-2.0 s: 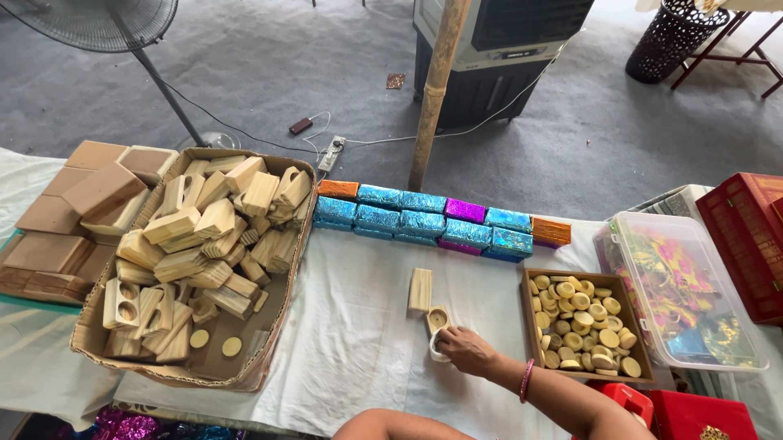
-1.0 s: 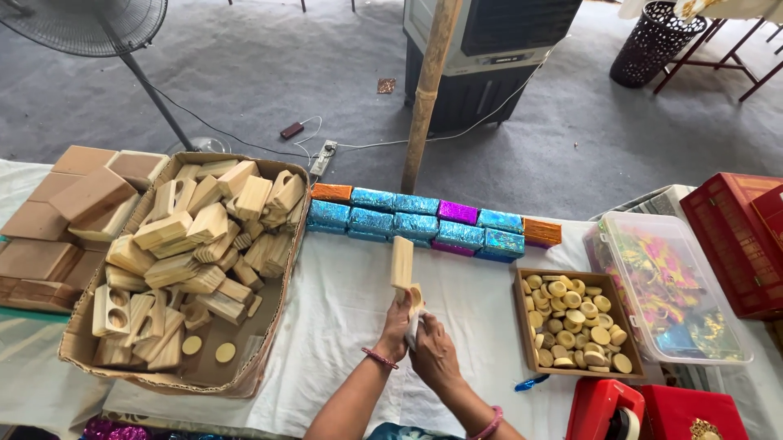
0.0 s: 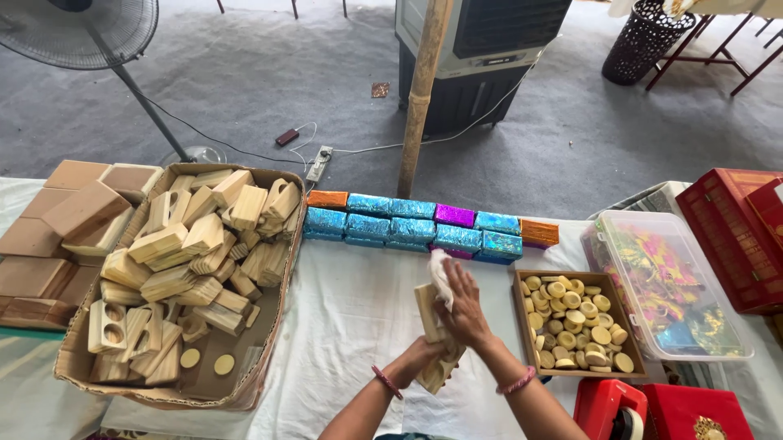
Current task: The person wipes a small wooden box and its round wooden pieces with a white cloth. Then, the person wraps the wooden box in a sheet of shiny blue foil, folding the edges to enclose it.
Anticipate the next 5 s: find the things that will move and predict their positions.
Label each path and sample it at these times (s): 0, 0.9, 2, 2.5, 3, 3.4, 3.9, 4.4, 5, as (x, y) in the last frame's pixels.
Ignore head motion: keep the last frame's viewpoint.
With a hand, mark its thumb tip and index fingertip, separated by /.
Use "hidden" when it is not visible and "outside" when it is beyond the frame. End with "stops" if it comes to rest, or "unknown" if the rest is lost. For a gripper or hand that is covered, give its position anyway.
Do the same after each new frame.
small wooden box with swivel lid: (434, 335) (431, 312) (423, 315) stops
white wiping cloth: (442, 275) (433, 350) (431, 334) (422, 355) (421, 355) (420, 353) (417, 353) (421, 363) (425, 360)
left hand: (450, 344)/(457, 344) (439, 319)/(423, 297) (418, 302)/(431, 312) (405, 300)/(418, 306) (403, 297)/(422, 313) (395, 298)/(422, 309) (415, 308)/(426, 314) (421, 311)/(430, 321) (415, 303)/(425, 308)
right hand: (434, 294)/(440, 267) (433, 327)/(426, 318) (440, 346)/(427, 329) (421, 360)/(417, 350) (423, 363)/(416, 350) (425, 365)/(416, 352) (427, 361)/(416, 343) (430, 363)/(417, 351) (420, 350)/(415, 346)

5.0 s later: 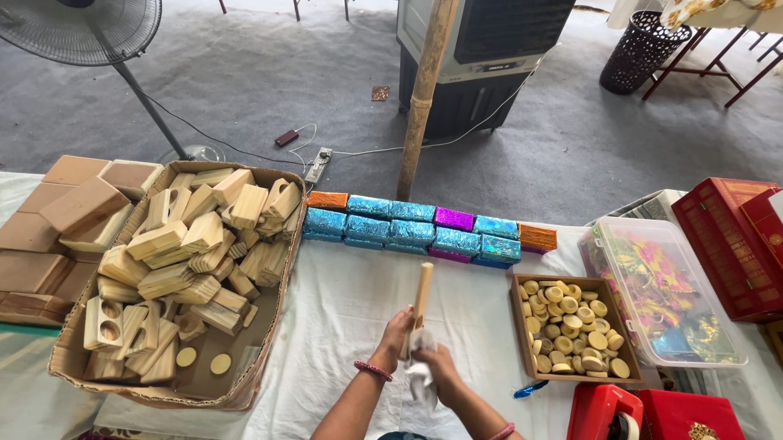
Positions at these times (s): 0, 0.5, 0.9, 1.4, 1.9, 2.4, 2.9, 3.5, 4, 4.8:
small wooden box with swivel lid: (418, 315) (414, 307) (429, 361) (411, 295) (433, 357) (432, 354) (434, 348) (411, 314) (431, 307) (437, 316)
white wiping cloth: (421, 364) (424, 359) (437, 308) (405, 318) (432, 281) (438, 289) (420, 307) (438, 336) (448, 306) (453, 320)
left hand: (411, 306)/(421, 312) (408, 304)/(420, 308) (439, 323)/(449, 320) (413, 309)/(423, 302) (450, 350)/(446, 313) (446, 352)/(446, 318) (441, 351)/(442, 326) (420, 311)/(414, 305) (416, 301)/(442, 305) (420, 311)/(417, 311)
right hand: (416, 354)/(411, 350) (420, 349)/(415, 343) (429, 302)/(435, 281) (419, 335)/(411, 312) (437, 300)/(438, 279) (441, 305)/(442, 288) (426, 328)/(426, 306) (432, 330)/(423, 330) (430, 322)/(449, 294) (427, 327)/(428, 326)

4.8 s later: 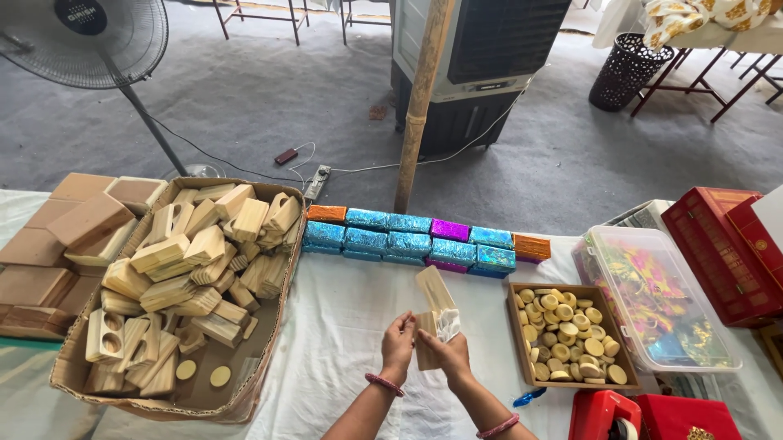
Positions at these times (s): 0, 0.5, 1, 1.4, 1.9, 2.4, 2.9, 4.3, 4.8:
small wooden box with swivel lid: (432, 320) (429, 313) (413, 308) (412, 306) (410, 307) (421, 312) (427, 339) (422, 366) (421, 358)
white wiping cloth: (448, 324) (436, 327) (419, 352) (420, 349) (429, 353) (424, 372) (444, 301) (427, 307) (420, 305)
left hand: (415, 316)/(413, 316) (423, 312)/(422, 301) (401, 306)/(415, 306) (400, 300)/(413, 305) (406, 304)/(417, 313) (412, 306)/(421, 323) (420, 319)/(438, 322) (434, 362)/(438, 326) (430, 355)/(433, 327)
right hand: (422, 331)/(423, 330) (426, 334)/(430, 329) (429, 358)/(422, 350) (421, 357)/(413, 350) (429, 345)/(420, 354) (418, 362)/(417, 355) (447, 308)/(451, 303) (424, 326)/(422, 301) (426, 316)/(428, 300)

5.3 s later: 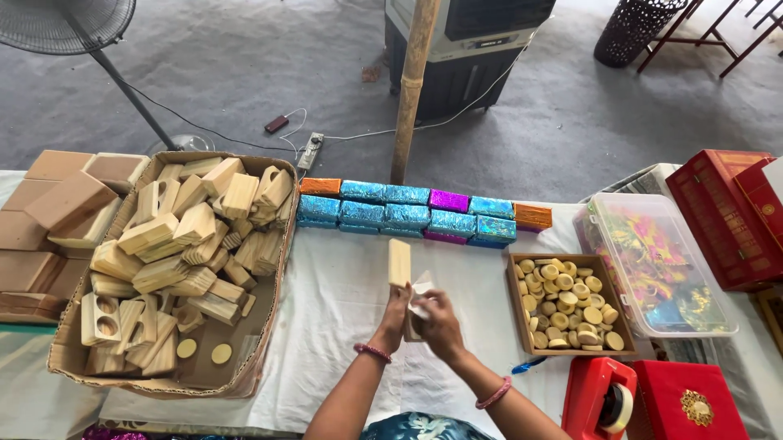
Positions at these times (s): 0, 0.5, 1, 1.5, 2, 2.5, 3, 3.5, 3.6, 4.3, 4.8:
small wooden box with swivel lid: (404, 287) (398, 285) (369, 282) stops
white wiping cloth: (421, 296) (452, 319) (523, 311) (523, 311) (523, 311) (523, 311) (523, 311) (523, 311) (523, 311) (534, 322) (451, 315)
round wooden piece: hidden hidden hidden hidden hidden hidden hidden hidden (471, 273) (427, 310) (434, 306)
round wooden piece: hidden hidden hidden hidden hidden hidden hidden hidden (475, 277) (438, 314) hidden
left hand: (411, 286)/(415, 286) (401, 280)/(395, 279) (380, 286)/(354, 281) (417, 299)/(406, 275) (439, 319)/(435, 309) (431, 324)/(426, 315) (432, 326)/(426, 317) (429, 332)/(423, 324) (429, 318)/(428, 316) (428, 317)/(424, 302) (438, 308)/(433, 298)
right hand: (420, 306)/(424, 293) (440, 312)/(448, 302) (561, 287)/(588, 270) (543, 267)/(541, 247) (533, 279)/(535, 263) (542, 272)/(548, 273) (559, 279)/(564, 277) (507, 253)/(512, 252) (468, 271)/(470, 266) (501, 321)/(490, 285) (461, 309)/(455, 293)

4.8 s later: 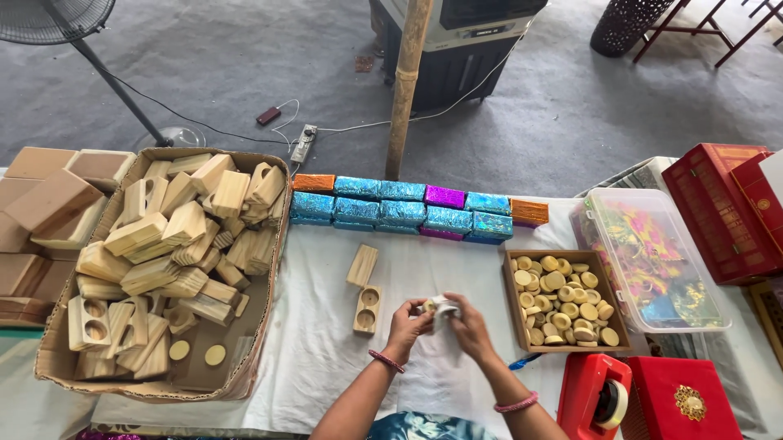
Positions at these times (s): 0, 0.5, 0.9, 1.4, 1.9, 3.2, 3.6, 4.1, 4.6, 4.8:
white wiping cloth: (440, 320) (433, 331) (435, 341) (434, 324) (430, 324) (428, 318) (440, 335) (427, 320) (433, 314) (429, 331)
round wooden piece: (426, 308) (429, 301) (429, 309) (428, 307) (423, 302) (418, 301) (410, 320) hidden hidden hidden
left hand: (430, 310)/(425, 300) (426, 302)/(428, 294) (427, 312)/(430, 307) (428, 312)/(423, 307) (422, 305)/(427, 292) (415, 295)/(421, 293) (412, 324)/(407, 310) (413, 300)/(422, 297) (420, 310)/(422, 302) (415, 303)/(419, 302)
right hand: (453, 312)/(446, 295) (433, 312)/(435, 300) (436, 313)/(441, 310) (438, 313)/(434, 308) (432, 310)/(430, 298) (430, 310)/(428, 301) (433, 314)/(429, 301) (418, 323)/(419, 307) (425, 312)/(430, 309) (424, 315)/(425, 308)

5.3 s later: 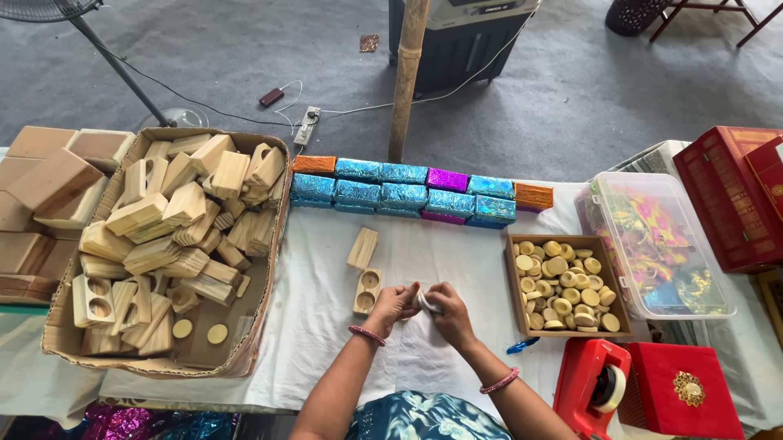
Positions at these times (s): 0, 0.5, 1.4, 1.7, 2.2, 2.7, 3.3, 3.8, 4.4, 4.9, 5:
white wiping cloth: (428, 308) (431, 316) (434, 317) (436, 325) (438, 318) (441, 327) (437, 313) (435, 320) stops
round wooden piece: (417, 295) (426, 284) (423, 286) (424, 291) (427, 286) (423, 295) (426, 302) (428, 307) hidden hidden hidden
left hand: (416, 284)/(420, 291) (427, 288)/(427, 280) (419, 283)/(421, 283) (422, 290)/(423, 282) (428, 287)/(426, 278) (425, 292)/(424, 288) (422, 299)/(420, 292) (420, 310)/(418, 305) (425, 283)/(430, 285) (429, 290)/(427, 283) (430, 294)/(429, 284)
right hand: (428, 303)/(424, 294) (429, 294)/(429, 289) (428, 298)/(428, 290) (426, 295)/(425, 291) (428, 291)/(430, 290) (430, 302)/(427, 301) (435, 312)/(440, 310) (438, 295)/(445, 292) (433, 292)/(429, 280) (436, 286)/(435, 284) (436, 287)/(435, 286)

